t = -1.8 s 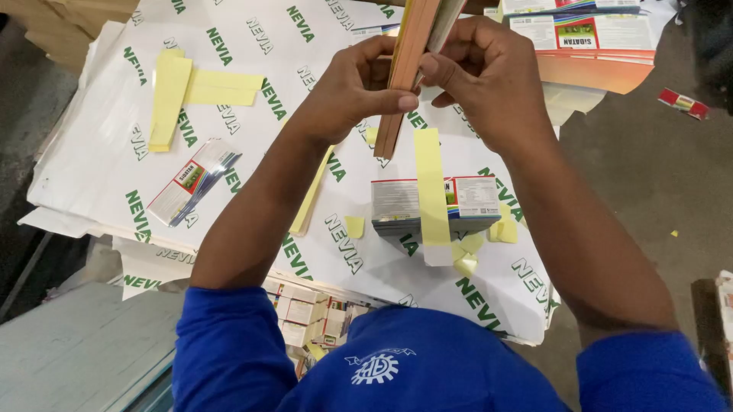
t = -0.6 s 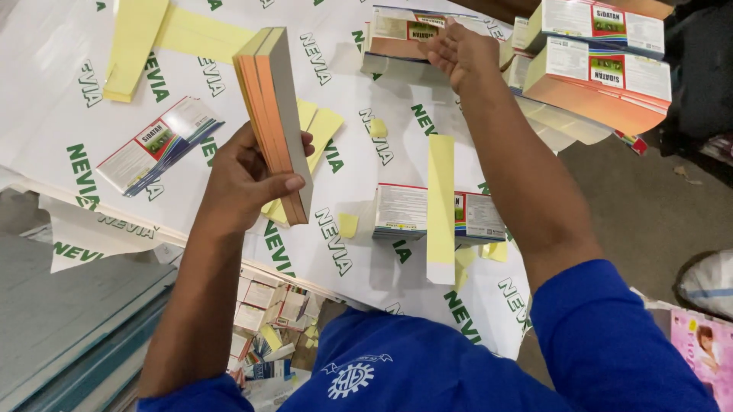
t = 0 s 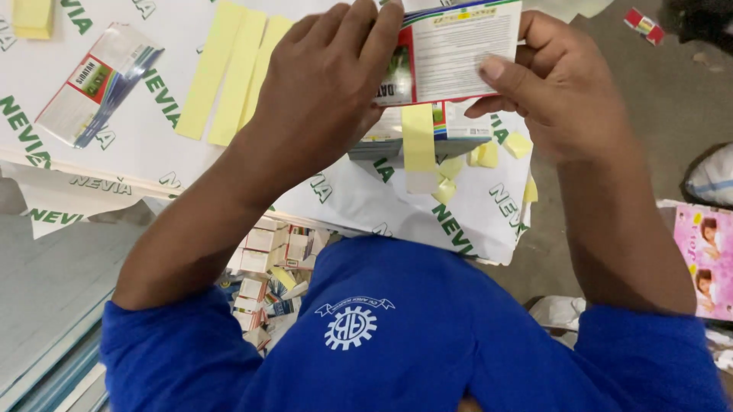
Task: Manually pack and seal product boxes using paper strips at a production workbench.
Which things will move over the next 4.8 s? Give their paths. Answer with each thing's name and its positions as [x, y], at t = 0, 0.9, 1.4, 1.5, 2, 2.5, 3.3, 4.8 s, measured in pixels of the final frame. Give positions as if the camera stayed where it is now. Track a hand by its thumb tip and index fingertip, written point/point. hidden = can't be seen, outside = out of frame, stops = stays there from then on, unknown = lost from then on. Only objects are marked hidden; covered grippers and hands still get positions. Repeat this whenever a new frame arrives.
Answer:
stack of printed Sidatan labels: [429, 55] [435, 102] [431, 100] [432, 101] [433, 95] [416, 89] [414, 93] [414, 99]
left hand: [373, 102]/[389, 8] [359, 116]/[346, 79] [360, 120]/[333, 75] [354, 120]/[331, 78] [345, 111]/[345, 92] [337, 100]/[331, 109] [338, 104]/[328, 118] [392, 131]/[397, 114]
right hand: [489, 63]/[477, 35] [487, 112]/[517, 64] [501, 109]/[516, 71] [508, 107]/[511, 78] [510, 104]/[503, 102] [498, 88]/[490, 87] [494, 93]/[488, 87] unknown

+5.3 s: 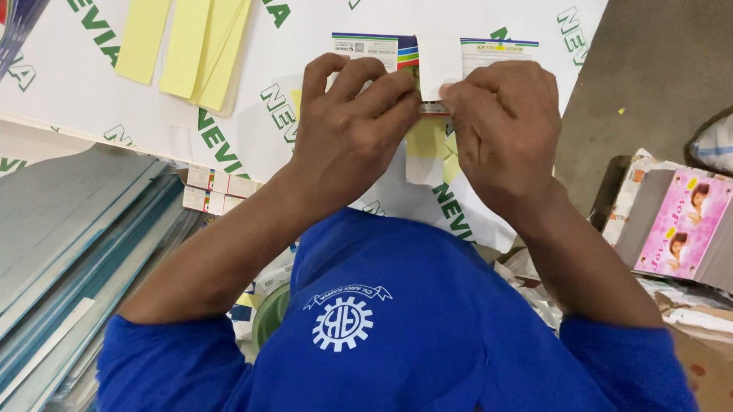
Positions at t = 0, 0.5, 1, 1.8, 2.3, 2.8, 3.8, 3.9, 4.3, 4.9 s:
yellow-backed paper strip: [440, 69] [439, 75] [432, 145] [431, 147] [433, 152] [440, 12] [440, 67] [441, 66] [433, 68] [439, 85]
left hand: [403, 111]/[408, 104] [410, 114]/[407, 108] [397, 114]/[408, 95] [397, 113]/[403, 99] [393, 117]/[403, 101] [410, 119]/[404, 105] [407, 108]/[404, 95] [407, 109]/[402, 95] [399, 104]/[411, 81] [406, 108]/[411, 102]
right hand: [450, 102]/[449, 99] [453, 114]/[447, 104] [461, 130]/[445, 122] [435, 132]/[434, 135] [505, 131]/[489, 131] outside [468, 92]/[453, 93] [467, 92]/[450, 92] [440, 165]/[451, 114] [449, 86]/[475, 80]

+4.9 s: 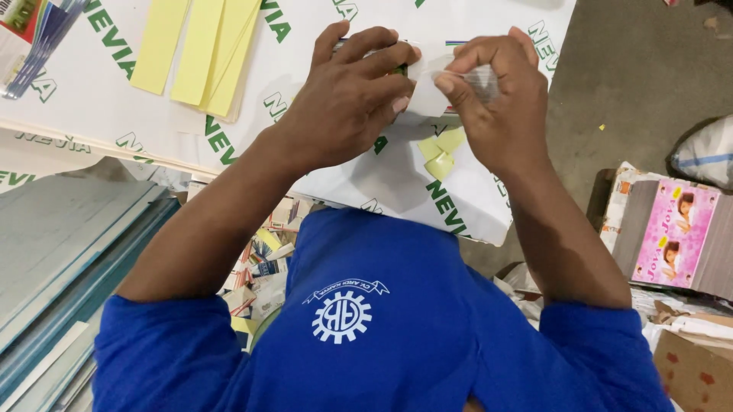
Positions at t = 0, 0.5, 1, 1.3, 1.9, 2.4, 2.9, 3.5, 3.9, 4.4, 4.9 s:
yellow-backed paper strip: [428, 80] [426, 78] [428, 78] [427, 77] [426, 77] [427, 77] [426, 79] [427, 78] [427, 74] [407, 72] [407, 72]
left hand: [399, 104]/[404, 98] [400, 106]/[405, 72] [402, 105]/[406, 63] [401, 105]/[406, 58] [385, 88]/[421, 33] [381, 89]/[399, 82] [383, 87]/[400, 80] [396, 88]/[402, 33] [392, 82]/[413, 20] [340, 42]/outside [133, 63]/[93, 58]
right hand: [437, 80]/[460, 73] [429, 54]/[447, 50] [430, 50]/[443, 51] [433, 50]/[445, 51] [434, 51]/[455, 56] [435, 52]/[456, 55] [429, 47]/[451, 54] [428, 47]/[440, 45] [432, 28]/outside outside [500, 138]/[503, 123]

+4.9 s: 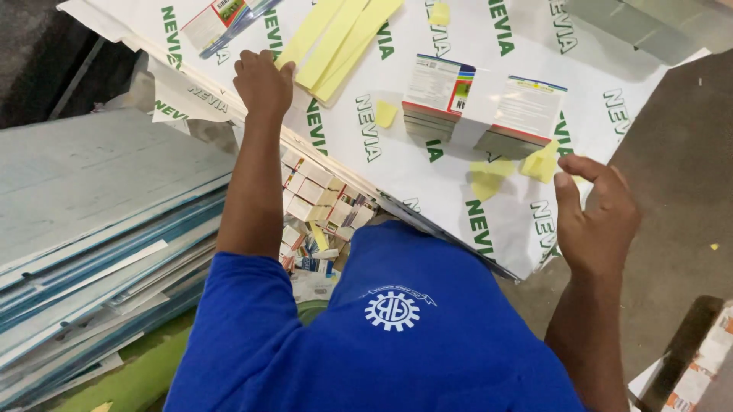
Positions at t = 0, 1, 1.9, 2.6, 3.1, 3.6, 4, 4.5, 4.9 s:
yellow-backed paper strip: [332, 40] [332, 40] [342, 40] [541, 97] [545, 114] [521, 108] [548, 84] [529, 100] [513, 100]
left hand: [291, 64]/[269, 55] [288, 77]/[282, 85] [320, 85]/[294, 78] [462, 188]/[442, 176] [472, 188]/[473, 186] [483, 187]/[483, 183] [494, 191]/[498, 188] [497, 202]/[501, 197] [497, 201]/[504, 192]
right hand: [560, 181]/[567, 168] [547, 210]/[551, 201] [529, 221]/[532, 212] [485, 190]/[477, 190] [502, 181]/[494, 183] [492, 191]/[521, 170] [501, 196]/[527, 176] [501, 198]/[523, 187] [502, 197]/[521, 194]

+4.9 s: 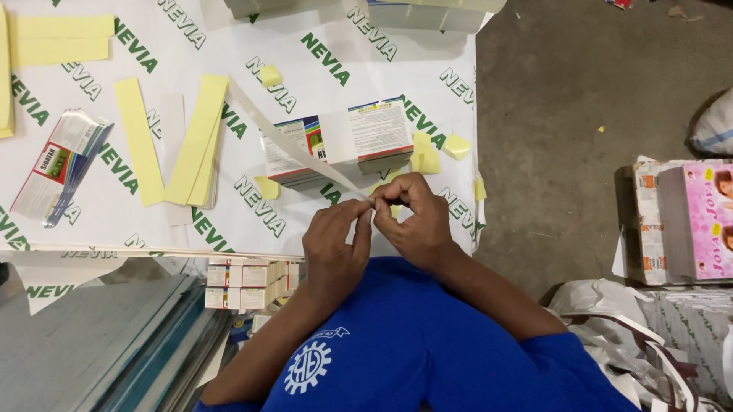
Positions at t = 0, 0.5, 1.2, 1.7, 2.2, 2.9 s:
yellow-backed paper strip: [289, 147] [307, 137] [311, 133] [308, 132] [338, 137] [339, 137]
small yellow backing scrap: hidden hidden [368, 186] [408, 165] [440, 148] [444, 147]
left hand: [369, 213]/[368, 204] [364, 198]/[361, 197] [359, 205]/[356, 201] [353, 184]/[359, 194] [336, 185]/[343, 200] [333, 190]/[340, 207]
right hand: [377, 202]/[390, 193] [375, 197]/[390, 172] [372, 192]/[371, 181] [363, 193]/[364, 187] [448, 139]/[459, 138] [375, 170]/[374, 155]

